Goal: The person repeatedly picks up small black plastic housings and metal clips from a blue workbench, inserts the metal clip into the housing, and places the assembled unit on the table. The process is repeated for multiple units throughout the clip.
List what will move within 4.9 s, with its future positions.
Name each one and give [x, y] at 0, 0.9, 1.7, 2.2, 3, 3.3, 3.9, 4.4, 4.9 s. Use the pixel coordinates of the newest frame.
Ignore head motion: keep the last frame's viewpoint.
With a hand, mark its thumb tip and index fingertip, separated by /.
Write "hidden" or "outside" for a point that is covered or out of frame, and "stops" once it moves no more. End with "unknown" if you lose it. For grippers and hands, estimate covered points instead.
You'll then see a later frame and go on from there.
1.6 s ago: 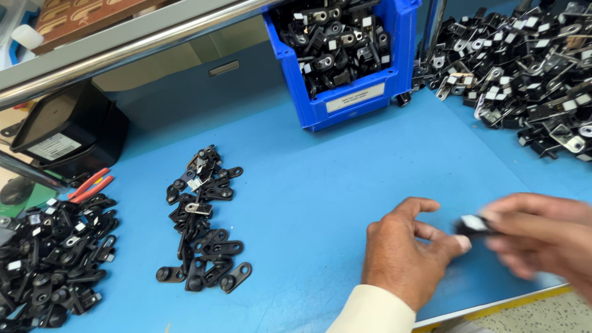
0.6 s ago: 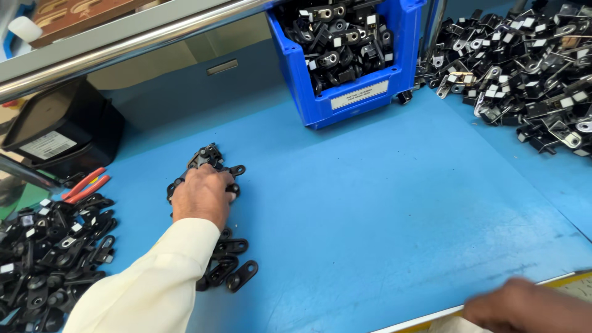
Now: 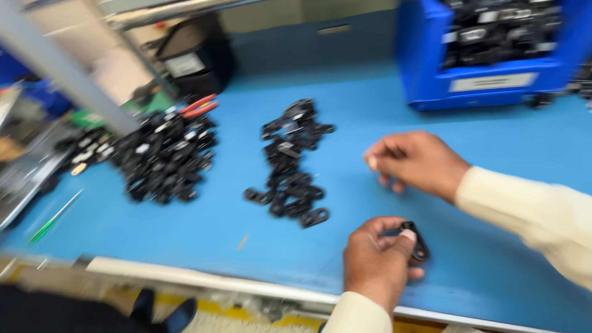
black oval housing: [416, 242] [443, 246] [451, 241] [456, 238] [520, 242] [510, 231] [510, 228] [509, 226] [501, 224]
metal clip with black and white block: [289, 150] [479, 182] [499, 210] [551, 215] [540, 230] [537, 228] [538, 229] [538, 229] [532, 224]
left hand: [410, 234]/[406, 224] [436, 237]/[432, 232] [452, 241]/[450, 230] [446, 230]/[440, 232] [499, 229]/[497, 240] [503, 226]/[497, 233] [516, 241]/[509, 237] [515, 238]/[501, 222] [505, 244]/[496, 215]
right hand: [375, 165]/[370, 165] [495, 178]/[499, 180] [502, 221]/[505, 204] [549, 230]/[555, 208] [534, 246]/[537, 227] [529, 244]/[540, 225] [525, 241]/[519, 232] [538, 231]/[528, 234] [526, 229]/[520, 227]

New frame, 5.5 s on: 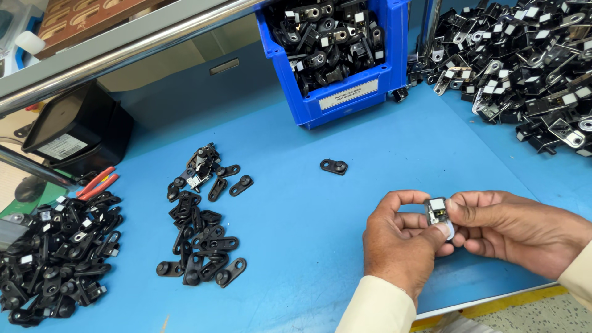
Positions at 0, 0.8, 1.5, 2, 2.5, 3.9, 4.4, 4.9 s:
black oval housing: [442, 218] [431, 213] [435, 210] [443, 208] [445, 205] [453, 203] [454, 206] [465, 203]
metal clip with black and white block: [438, 210] [430, 206] [435, 205] [434, 204] [439, 202] [462, 206] [462, 205] [467, 202]
left hand: [446, 227]/[428, 200] [436, 222]/[425, 197] [442, 219]/[427, 195] [449, 218]/[425, 200] [452, 214]/[438, 189] [457, 201]/[436, 201] [460, 204]/[442, 209] [460, 206]/[450, 210]
right hand: [448, 205]/[442, 222] [448, 221]/[441, 234] [458, 218]/[451, 224] [469, 224]/[459, 231] [465, 214]/[459, 221] [482, 204]/[472, 207] [480, 203]/[486, 190] [480, 205]/[478, 199]

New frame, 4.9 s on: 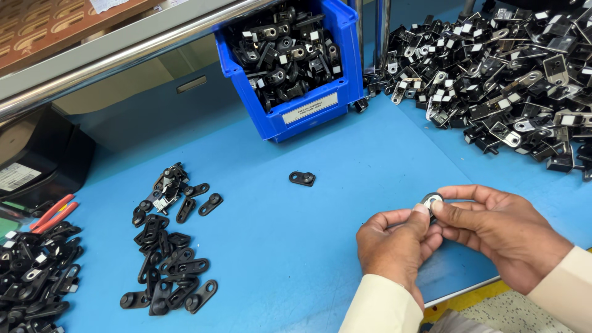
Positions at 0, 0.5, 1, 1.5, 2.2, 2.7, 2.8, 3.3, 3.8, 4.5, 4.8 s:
black oval housing: [428, 205] [417, 202] [421, 209] [427, 207] [441, 209] [438, 218] [447, 231] [460, 323] hidden hidden hidden
metal clip with black and white block: [430, 204] [423, 199] [427, 208] [431, 205] [430, 208] [434, 221] [445, 235] [456, 325] hidden hidden hidden
black oval housing: [302, 179] [302, 179] [302, 179] [302, 179] [302, 179] [302, 179] [302, 179] [302, 179] [302, 179] [336, 205] [392, 213]
metal clip with black and white block: [161, 203] [161, 203] [161, 203] [161, 203] [161, 203] [161, 203] [161, 203] [161, 203] [181, 202] [207, 199] [340, 216]
left hand: [422, 209]/[415, 214] [420, 203]/[405, 208] [425, 213]/[407, 212] [429, 206]/[413, 216] [430, 226]/[421, 210] [423, 240]/[420, 230] [434, 256]/[431, 242] [388, 306]/[392, 302] [202, 212]/[203, 193] [213, 205]/[205, 196] [364, 224]/[356, 208]
right hand: [442, 206]/[441, 200] [454, 211]/[451, 183] [443, 207]/[438, 211] [465, 209]/[454, 210] [470, 194]/[452, 208] [460, 219]/[447, 220] [462, 221]/[453, 230] [461, 311]/[467, 310] outside [357, 216]/[349, 197] [416, 206]/[397, 190]

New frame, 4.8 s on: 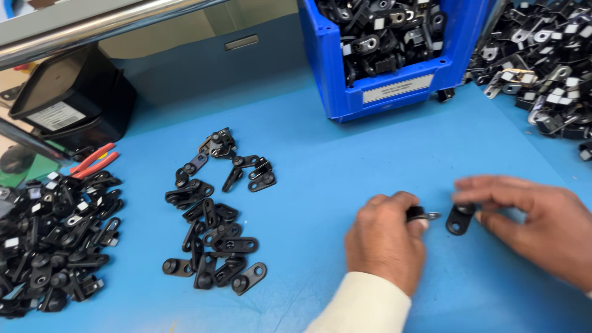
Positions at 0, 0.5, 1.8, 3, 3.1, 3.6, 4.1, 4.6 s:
black oval housing: [460, 217] hidden [458, 215] [456, 219] [452, 223] [445, 218] [438, 214] [437, 217]
metal clip with black and white block: [419, 215] [459, 206] [513, 221] [465, 216] [463, 224] [460, 221] [456, 218] [456, 217]
left hand: [422, 224]/[414, 204] [442, 214]/[447, 189] [446, 206]/[435, 205] [442, 224]/[426, 228] [446, 229]/[426, 225] [448, 243]/[444, 224] [437, 229]/[417, 209] [436, 233]/[419, 213]
right hand: [477, 213]/[458, 192] [478, 205]/[468, 201] [496, 233]/[498, 210] [454, 231]/[454, 204] [454, 239]/[449, 210] [452, 227]/[449, 211] [449, 210]/[440, 211] [436, 206]/[433, 206]

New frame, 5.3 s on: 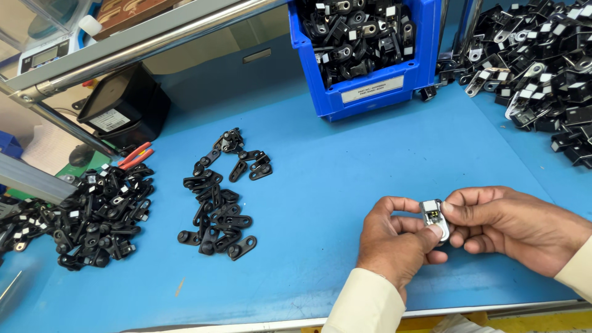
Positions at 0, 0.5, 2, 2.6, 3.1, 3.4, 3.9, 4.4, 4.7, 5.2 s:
black oval housing: [438, 222] [419, 212] [446, 197] [461, 199] [468, 200] [465, 203] [479, 213] hidden hidden hidden
metal clip with black and white block: [432, 214] [415, 208] [434, 197] [448, 199] [461, 200] [468, 201] [473, 221] hidden hidden hidden
metal clip with black and white block: [260, 163] [260, 163] [260, 163] [260, 163] [260, 163] [260, 163] [260, 163] [260, 163] [260, 163] [301, 180]
black oval housing: [261, 172] [261, 172] [261, 172] [261, 172] [261, 172] [261, 172] [261, 172] [261, 172] [261, 172] [305, 193]
left hand: [437, 230]/[419, 210] [420, 222]/[409, 188] [454, 198]/[424, 194] [474, 193]/[452, 187] [458, 192]/[451, 200] [455, 192]/[447, 201] [469, 213]/[465, 212] [391, 272]/[394, 265] [275, 189]/[277, 187] [298, 192]/[300, 183]
right hand: [449, 206]/[445, 222] [446, 229]/[435, 210] [475, 208]/[464, 207] [487, 201]/[482, 203] [485, 202]/[475, 211] [486, 215]/[476, 211] [499, 216]/[490, 209] [485, 313]/[487, 309] [469, 332]/[469, 326] outside

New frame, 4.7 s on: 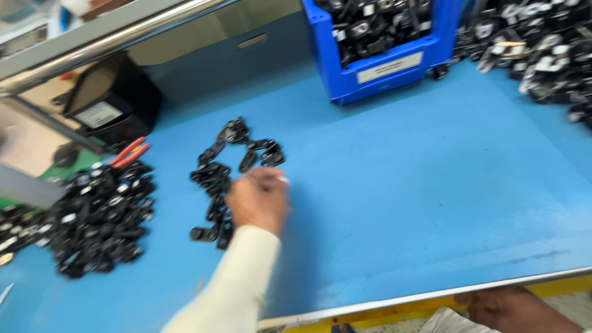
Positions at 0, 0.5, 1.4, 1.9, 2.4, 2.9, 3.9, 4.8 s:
metal clip with black and white block: [272, 152] [310, 167] [422, 175] [453, 171] [471, 188] [453, 188] [436, 199] [431, 190]
black oval housing: [273, 161] [314, 180] hidden hidden [394, 196] [442, 194] [429, 195] [419, 191]
left hand: [279, 179]/[281, 177] [302, 181]/[303, 172] [405, 177]/[402, 172] [415, 199]/[405, 193] [398, 203]/[395, 191] [445, 192]/[438, 192] [424, 210]/[416, 212] [425, 207]/[404, 182]
right hand: [471, 307]/[470, 301] [520, 322]/[513, 324] [449, 168]/[438, 178] [471, 168]/[462, 174] [475, 198]/[475, 181] [463, 202]/[458, 186] [441, 215]/[432, 197] [439, 192]/[437, 194]

